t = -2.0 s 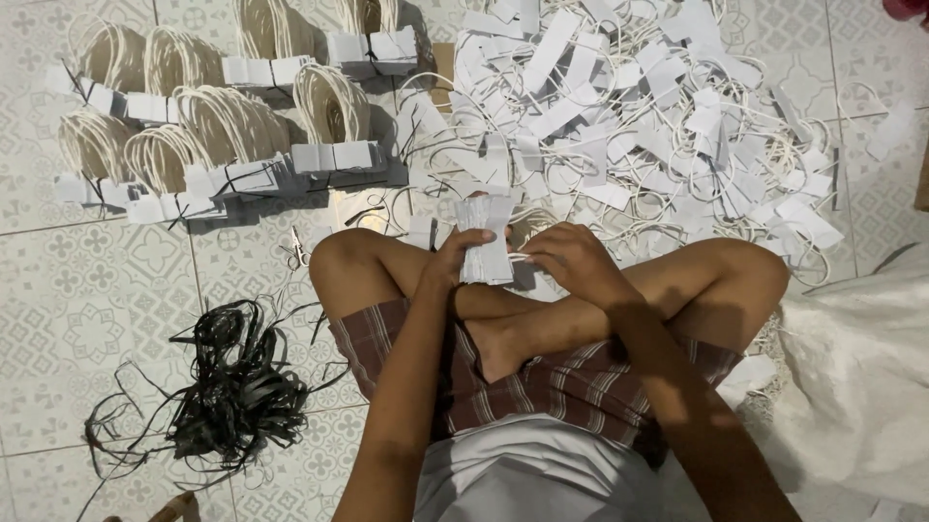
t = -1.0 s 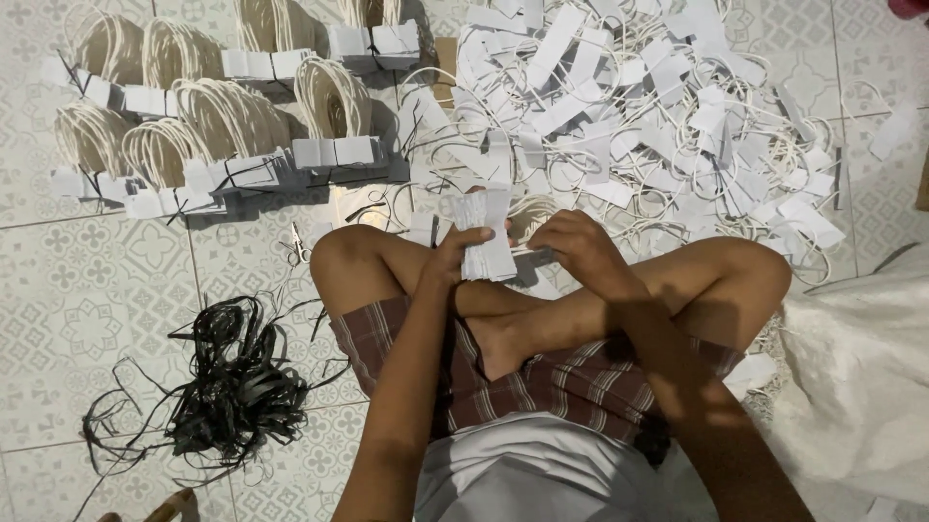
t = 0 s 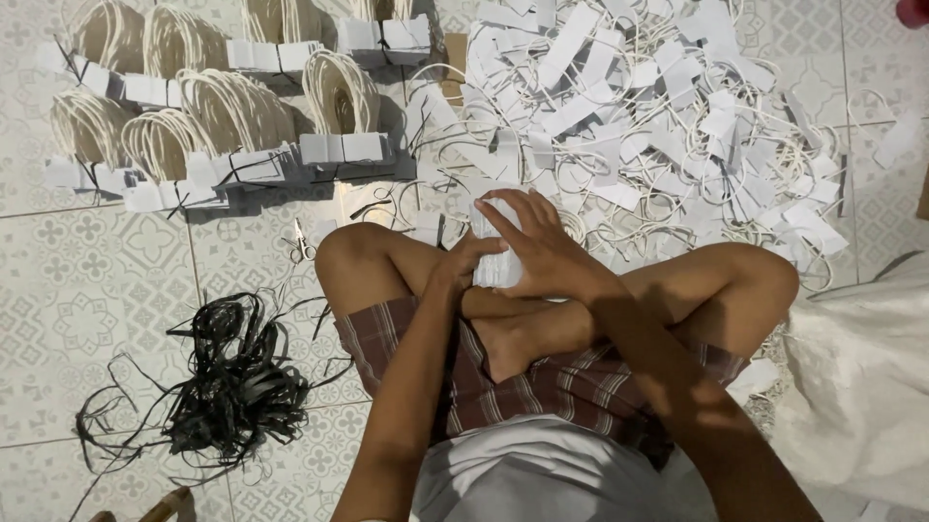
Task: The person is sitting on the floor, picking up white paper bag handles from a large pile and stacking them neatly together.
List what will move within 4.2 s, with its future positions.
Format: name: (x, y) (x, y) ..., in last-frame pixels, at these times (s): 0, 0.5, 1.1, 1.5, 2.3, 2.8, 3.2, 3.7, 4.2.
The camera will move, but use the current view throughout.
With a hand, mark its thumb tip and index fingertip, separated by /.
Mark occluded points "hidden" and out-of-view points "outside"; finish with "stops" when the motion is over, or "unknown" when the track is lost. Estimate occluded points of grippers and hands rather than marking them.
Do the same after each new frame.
stack of white paper bag handles: (496, 244) (497, 232) (494, 228) (505, 238) (491, 233) (485, 211) stops
single white paper bag handle: hidden hidden hidden hidden hidden hidden hidden (581, 241) (593, 222)
left hand: (508, 246)/(506, 213) (487, 227)/(487, 214) (503, 219)/(497, 193) (525, 240)/(506, 194) (510, 234)/(505, 206) (466, 202)/(475, 206) (475, 209)/(483, 212) stops
right hand: (494, 289)/(480, 202) (492, 278)/(498, 211) (495, 277)/(498, 232) (503, 289)/(509, 206) (502, 295)/(505, 189) (608, 229)/(608, 218) (574, 246)/(570, 233) (583, 205)/(584, 197) (641, 178)/(650, 175)

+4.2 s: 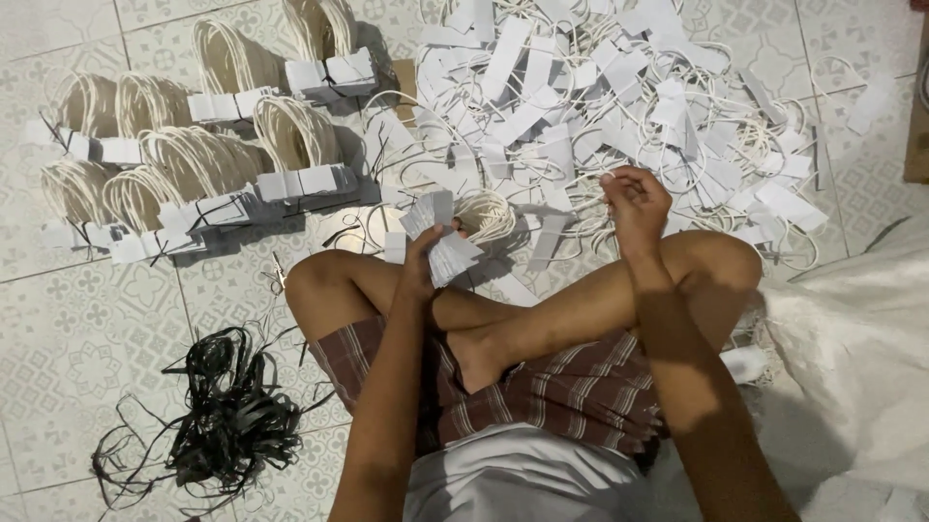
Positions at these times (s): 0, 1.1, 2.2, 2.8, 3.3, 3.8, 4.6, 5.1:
stack of white paper bag handles: (453, 232) (427, 228) (436, 228) (463, 232) (448, 235) (441, 241) (442, 236) (449, 241)
single white paper bag handle: (563, 228) (542, 204) (539, 245) (468, 233) (460, 228) hidden hidden hidden
left hand: (441, 225)/(452, 225) (403, 223)/(420, 217) (417, 223)/(432, 218) (441, 228)/(433, 229) (437, 227)/(451, 229) (451, 233)/(429, 199) (450, 227)/(441, 206) (452, 227)/(450, 206)
right hand: (605, 179)/(614, 175) (491, 236)/(493, 228) (587, 190)/(570, 179) (513, 179)/(506, 164) (431, 254)/(434, 218) (443, 227)/(465, 195) (450, 249)/(452, 223) (466, 300)/(456, 234)

